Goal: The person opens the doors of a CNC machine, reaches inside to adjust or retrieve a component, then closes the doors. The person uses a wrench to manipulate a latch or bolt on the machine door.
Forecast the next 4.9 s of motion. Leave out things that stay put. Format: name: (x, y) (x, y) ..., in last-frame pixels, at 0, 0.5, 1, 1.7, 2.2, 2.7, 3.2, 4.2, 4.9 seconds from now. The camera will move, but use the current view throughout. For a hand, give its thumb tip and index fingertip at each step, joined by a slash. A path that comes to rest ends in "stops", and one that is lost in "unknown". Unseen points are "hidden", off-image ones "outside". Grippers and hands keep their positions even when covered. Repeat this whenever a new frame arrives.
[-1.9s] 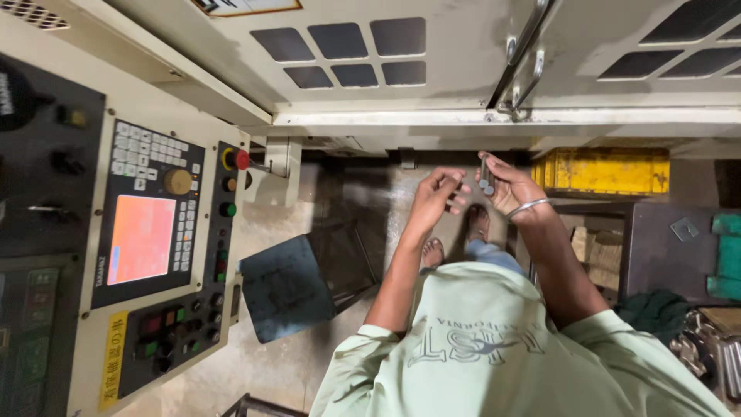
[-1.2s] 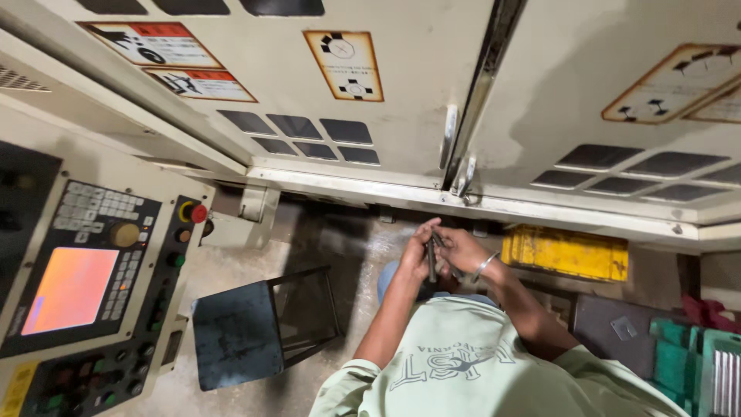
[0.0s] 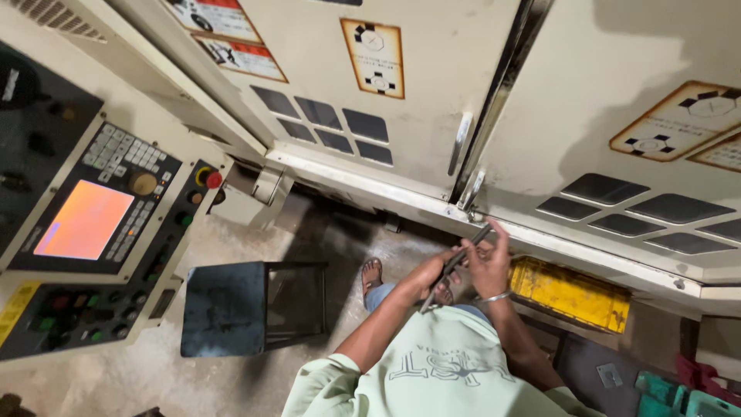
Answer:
steel rod: (436, 255) (444, 237) (442, 237) (453, 243) (447, 247) (429, 259) (434, 242) (438, 247) (426, 272)
steel rod: (456, 262) (476, 271) (485, 268) (506, 277) (503, 277) (492, 269) (486, 273) (487, 272) (480, 270)
left hand: (454, 249)/(464, 264) (466, 241)/(465, 223) (461, 246)/(464, 229) (472, 260)/(472, 244) (465, 261)/(461, 249) (445, 245)/(439, 239) (458, 247)/(455, 243) (449, 256)/(445, 248) (450, 240)/(446, 247)
right hand: (465, 242)/(490, 216) (465, 269)/(474, 224) (476, 270)/(473, 234) (492, 273)/(483, 249) (487, 275)/(476, 250) (475, 263)/(467, 239) (472, 263)/(462, 234) (470, 264)/(461, 250) (468, 263)/(458, 244)

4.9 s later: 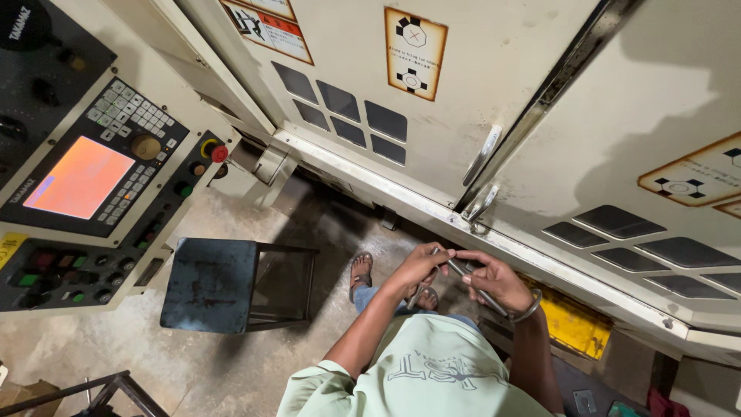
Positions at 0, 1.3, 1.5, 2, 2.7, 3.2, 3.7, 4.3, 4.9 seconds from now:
steel rod: (423, 281) (422, 273) (417, 268) (422, 227) (456, 195) (453, 195) (451, 197) (460, 194) (461, 188)
steel rod: (477, 287) (477, 270) (486, 262) (480, 238) (450, 230) (451, 231) (450, 231) (456, 227) (457, 224)
left hand: (451, 253)/(446, 259) (430, 237)/(435, 238) (419, 237)/(422, 242) (423, 191)/(425, 181) (469, 176)/(475, 172) (470, 176)/(474, 168) (472, 180)/(476, 172) (481, 181)/(487, 173) (482, 180)/(488, 170)
right hand: (467, 279)/(458, 257) (476, 266)/(491, 236) (489, 252)/(488, 237) (476, 231)/(504, 211) (441, 218)/(453, 195) (445, 217)/(459, 189) (448, 210)/(462, 184) (459, 218)/(475, 194) (459, 211)/(471, 188)

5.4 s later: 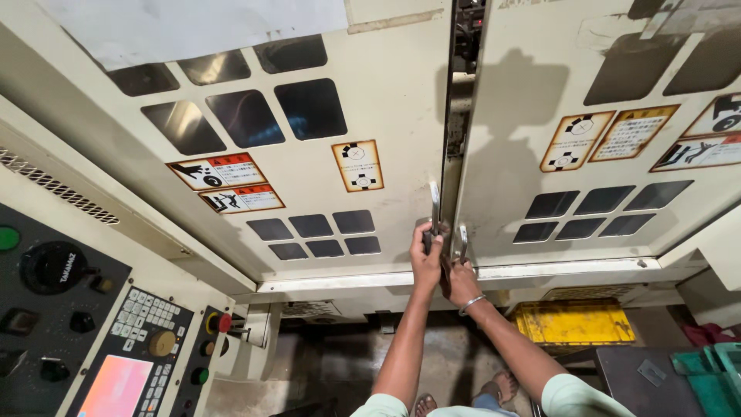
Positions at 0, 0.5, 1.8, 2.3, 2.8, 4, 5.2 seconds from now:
cream sliding machine door with windows: (608, 139) (608, 139) (608, 139) (608, 139) (612, 142) (572, 152) (581, 160)
left hand: (440, 236)/(436, 225) (441, 240)/(437, 229) (443, 241)/(439, 227) (444, 242)/(441, 229) (444, 243)/(440, 228) (443, 243)/(437, 230) (690, 313)/(722, 277)

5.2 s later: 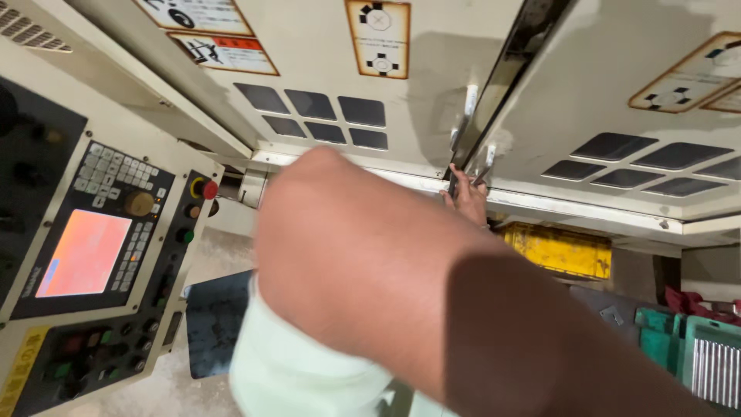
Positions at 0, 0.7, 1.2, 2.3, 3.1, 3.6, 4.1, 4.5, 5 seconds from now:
steel rod: (453, 186) (449, 189) (447, 191) (464, 164) (464, 168) (460, 175) (454, 187) stops
left hand: (710, 341)/outside (514, 193)/(564, 140) (457, 142)/(459, 132) (476, 127)/(471, 112) (479, 125)/(474, 107) (467, 141)/(465, 124) (461, 146)/(461, 130) stops
right hand: (440, 194)/(451, 165) (438, 194)/(447, 166) (437, 194)/(445, 165) (452, 160)/(471, 123) (457, 159)/(474, 120) (454, 168)/(465, 145) (452, 176)/(461, 150) (450, 179)/(455, 163) (449, 179)/(455, 161)

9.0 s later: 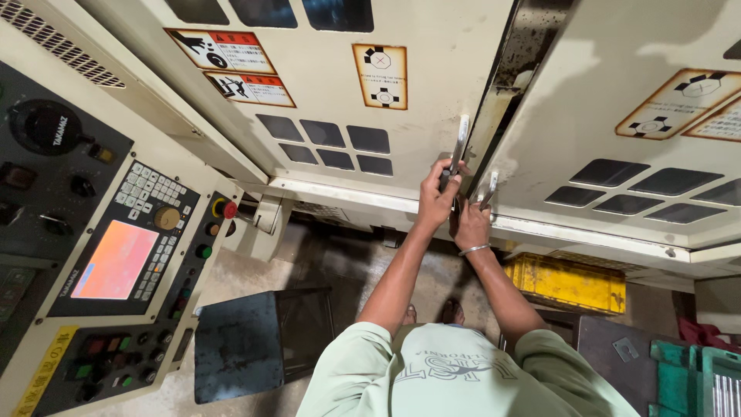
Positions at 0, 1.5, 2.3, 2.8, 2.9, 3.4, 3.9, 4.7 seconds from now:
steel rod: (446, 189) (446, 186) (445, 184) (446, 183) (446, 184) (447, 185) (446, 182) (422, 157)
steel rod: (455, 218) (457, 216) (463, 213) (465, 213) (465, 213) (464, 212) (463, 209) (502, 192)
cream sliding machine door with windows: (661, 105) (666, 104) (682, 105) (687, 106) (685, 105) (683, 105) (686, 102) (702, 119)
left hand: (458, 178)/(460, 162) (458, 175)/(461, 161) (458, 174)/(460, 160) (459, 175)/(460, 160) (459, 175)/(460, 160) (459, 175)/(461, 161) (459, 173)/(461, 159) (444, 147)/(439, 151)
right hand: (454, 210)/(459, 186) (459, 209)/(460, 182) (460, 209)/(467, 185) (462, 212)/(471, 184) (464, 214)/(470, 185) (460, 210)/(469, 185) (462, 211)/(469, 182) (491, 184)/(512, 155)

